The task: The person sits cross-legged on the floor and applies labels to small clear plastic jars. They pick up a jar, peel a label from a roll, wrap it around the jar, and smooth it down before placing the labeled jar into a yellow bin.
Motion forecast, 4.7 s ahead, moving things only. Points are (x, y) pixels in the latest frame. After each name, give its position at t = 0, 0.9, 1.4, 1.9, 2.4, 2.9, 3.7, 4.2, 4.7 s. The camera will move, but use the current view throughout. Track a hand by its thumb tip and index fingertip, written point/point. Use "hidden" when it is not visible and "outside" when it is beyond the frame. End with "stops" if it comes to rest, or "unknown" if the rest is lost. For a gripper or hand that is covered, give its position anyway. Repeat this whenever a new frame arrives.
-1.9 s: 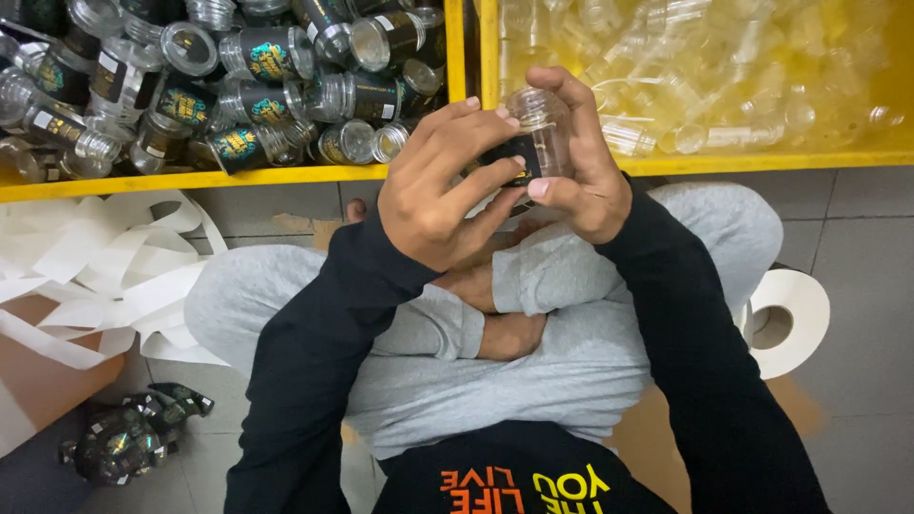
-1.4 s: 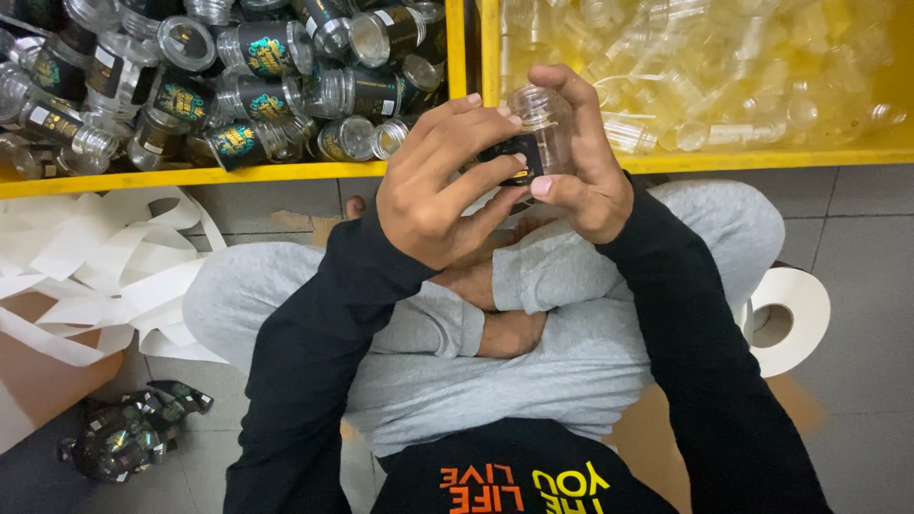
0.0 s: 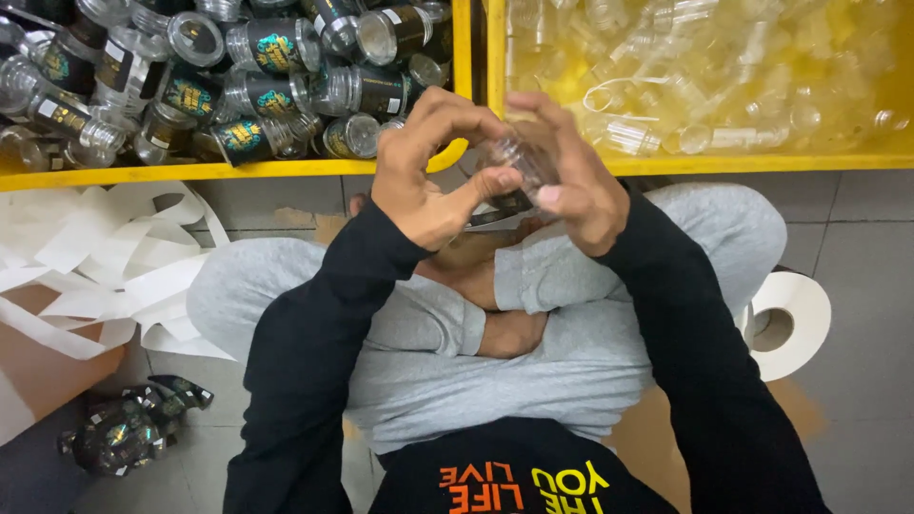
clear plastic jar with black label: (517, 163) (517, 152) (521, 155) (528, 164) (528, 145) (530, 161) (526, 150) (527, 157) (536, 129)
left hand: (520, 179)/(499, 133) (530, 155)/(520, 122) (528, 163)/(518, 134) (534, 164)/(525, 150) (528, 159)/(518, 142) (535, 165)/(531, 138) (537, 169)/(532, 121) (542, 181)/(540, 131) (510, 149)/(462, 66)
right hand: (555, 211)/(506, 94) (559, 131)/(508, 110) (567, 129)/(506, 108) (553, 150)/(521, 130) (573, 139)/(524, 128) (547, 142)/(555, 155) (561, 145)/(527, 108) (567, 136)/(515, 127) (588, 115)/(537, 90)

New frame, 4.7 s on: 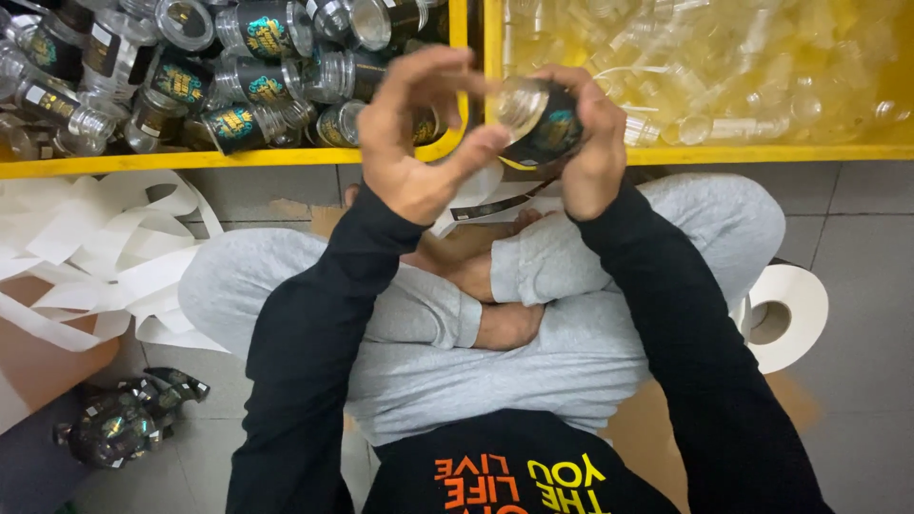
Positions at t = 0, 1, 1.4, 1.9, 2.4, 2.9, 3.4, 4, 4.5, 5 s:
clear plastic jar with black label: (537, 120) (549, 118) (526, 112) (532, 138) (529, 153) (525, 129) (511, 92) (507, 100) (504, 93) (512, 101)
left hand: (510, 139)/(462, 53) (535, 150)/(506, 149) (513, 140)/(488, 141) (524, 165)/(497, 158) (518, 179)/(490, 123) (522, 161)/(507, 98) (507, 118)/(486, 97) (512, 118)/(494, 108) (500, 113)/(500, 108) (491, 125)/(507, 124)
right hand: (590, 105)/(538, 79) (582, 84)/(533, 144) (587, 110)/(511, 94) (559, 125)/(554, 158) (564, 116)/(523, 177) (585, 63)/(554, 133) (539, 81)/(551, 123) (536, 102)/(554, 136) (526, 103)/(550, 139) (541, 94)/(562, 134)

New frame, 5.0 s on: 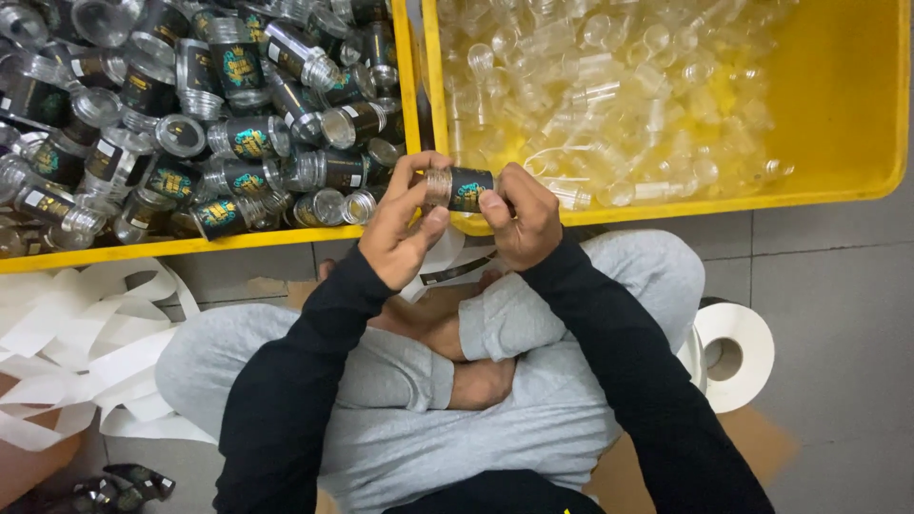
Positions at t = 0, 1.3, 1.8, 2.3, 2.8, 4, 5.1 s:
left hand: (447, 209)/(460, 207) (452, 203)/(458, 212) (440, 193)/(459, 208) (447, 198)/(465, 200) (445, 201)/(464, 197) (486, 259)/(480, 195) (475, 231)/(479, 223)
right hand: (484, 184)/(506, 213) (464, 209)/(493, 222) (456, 214)/(495, 224) (480, 204)/(494, 224) (475, 201)/(498, 217) (476, 218)/(488, 225) (490, 211)/(494, 217)

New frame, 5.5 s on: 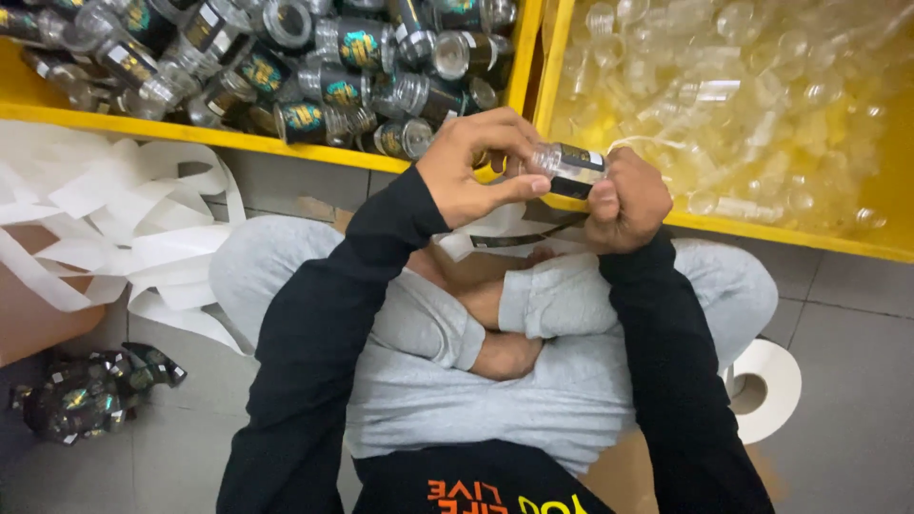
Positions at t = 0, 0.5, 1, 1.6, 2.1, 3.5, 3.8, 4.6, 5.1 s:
white backing strip with black labels: (507, 237) (507, 237) (507, 237) (519, 231) (518, 232) (568, 193) (594, 193) (572, 183) (592, 196)
black label with teal and gold logo: hidden hidden hidden hidden hidden hidden hidden (550, 179) (578, 194)
left hand: (540, 188)/(530, 174) (483, 21)/outside (576, 182)/(566, 181) (490, 228)/(503, 209) (492, 240)/(497, 221) (548, 185)/(546, 104) (508, 204)/(534, 168) (499, 135)/(520, 163) (540, 157)/(539, 179)
right hand: (601, 178)/(598, 196) (555, 161)/(566, 168) (560, 165)/(569, 172) (585, 152)/(593, 162) (576, 159)/(588, 166) (593, 193)/(606, 191) (665, 197)/(681, 196) (637, 207)/(636, 222) (603, 223)/(640, 212)

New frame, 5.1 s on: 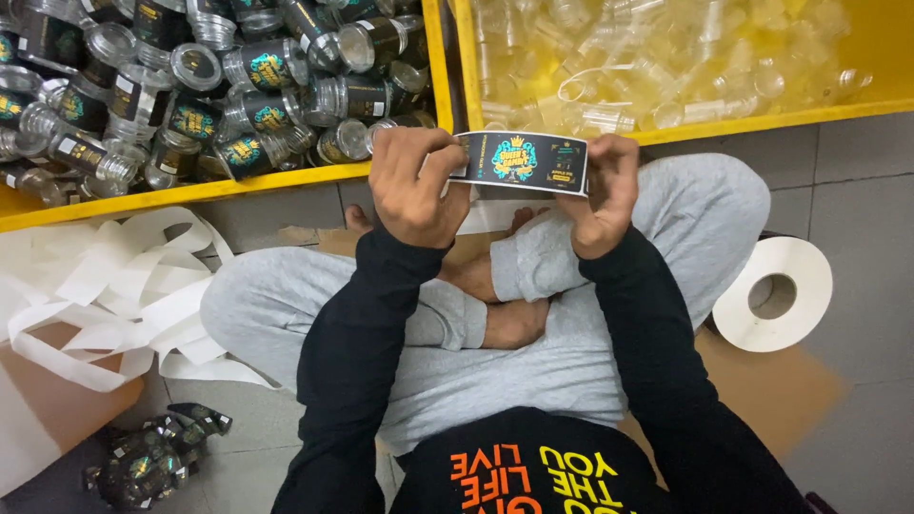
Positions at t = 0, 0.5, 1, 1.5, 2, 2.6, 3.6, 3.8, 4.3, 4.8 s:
white backing strip with black labels: (523, 163) (550, 177) (547, 177) (545, 182) (541, 182) (528, 180) (493, 212) stops
black label with teal and gold logo: (520, 161) (522, 177) (522, 178) (523, 198) (520, 192) (466, 151) (352, 124) (432, 137) (538, 172) (502, 179)
left hand: (464, 137)/(466, 160) (557, 223)/(531, 171) (554, 215)/(533, 164) (547, 223)/(539, 176) (535, 208)/(535, 173) (416, 143)/(435, 147) (279, 136)/(289, 138) (349, 141)/(363, 123) (491, 177)/(500, 157) (471, 163)/(480, 162)
right hand: (559, 182)/(597, 159) (579, 172)/(577, 142) (577, 179)/(584, 154) (546, 180)/(562, 152) (538, 180)/(559, 151) (530, 178)/(559, 146) (496, 222)/(503, 183) (490, 220)/(510, 165) (501, 204)/(566, 144) (511, 198)/(580, 171)

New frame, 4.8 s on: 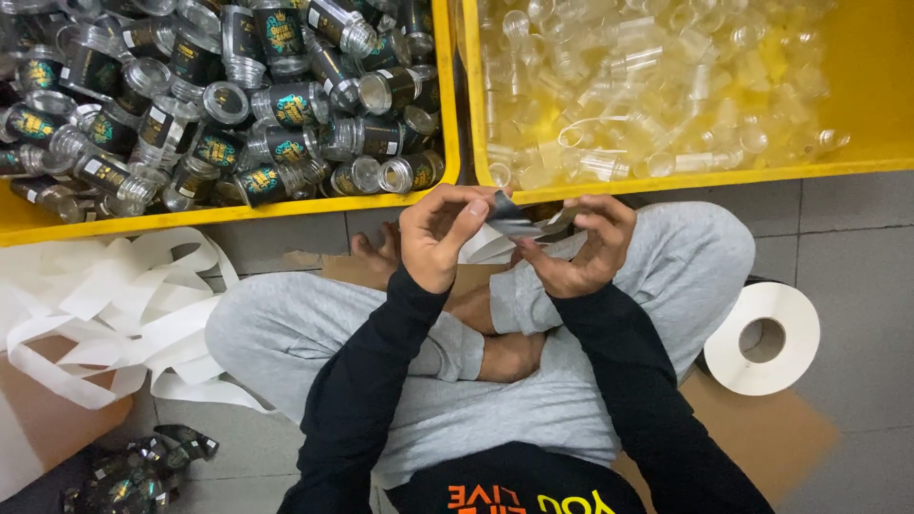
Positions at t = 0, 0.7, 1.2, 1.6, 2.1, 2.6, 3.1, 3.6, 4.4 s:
white backing strip with black labels: (503, 243) (549, 246) (544, 251) (537, 258) (479, 274) stops
black label with teal and gold logo: (511, 217) (529, 226) (515, 241) (516, 242) (545, 260) (549, 265) (505, 259) (463, 239) (462, 245)
left hand: (484, 202)/(491, 201) (498, 218)/(499, 229) (488, 216)/(493, 224) (492, 222)/(497, 219) (544, 289)/(543, 225) (546, 300)/(547, 238) (506, 284)/(499, 213) (466, 274)/(449, 197) (469, 271)/(451, 200)
right hand: (519, 234)/(584, 214) (501, 244)/(549, 216) (489, 268)/(537, 243) (494, 278)/(543, 258) (505, 298)/(523, 247) (501, 294)/(521, 230) (504, 334)/(512, 254) (581, 136)/(582, 103) (576, 163)/(565, 135)

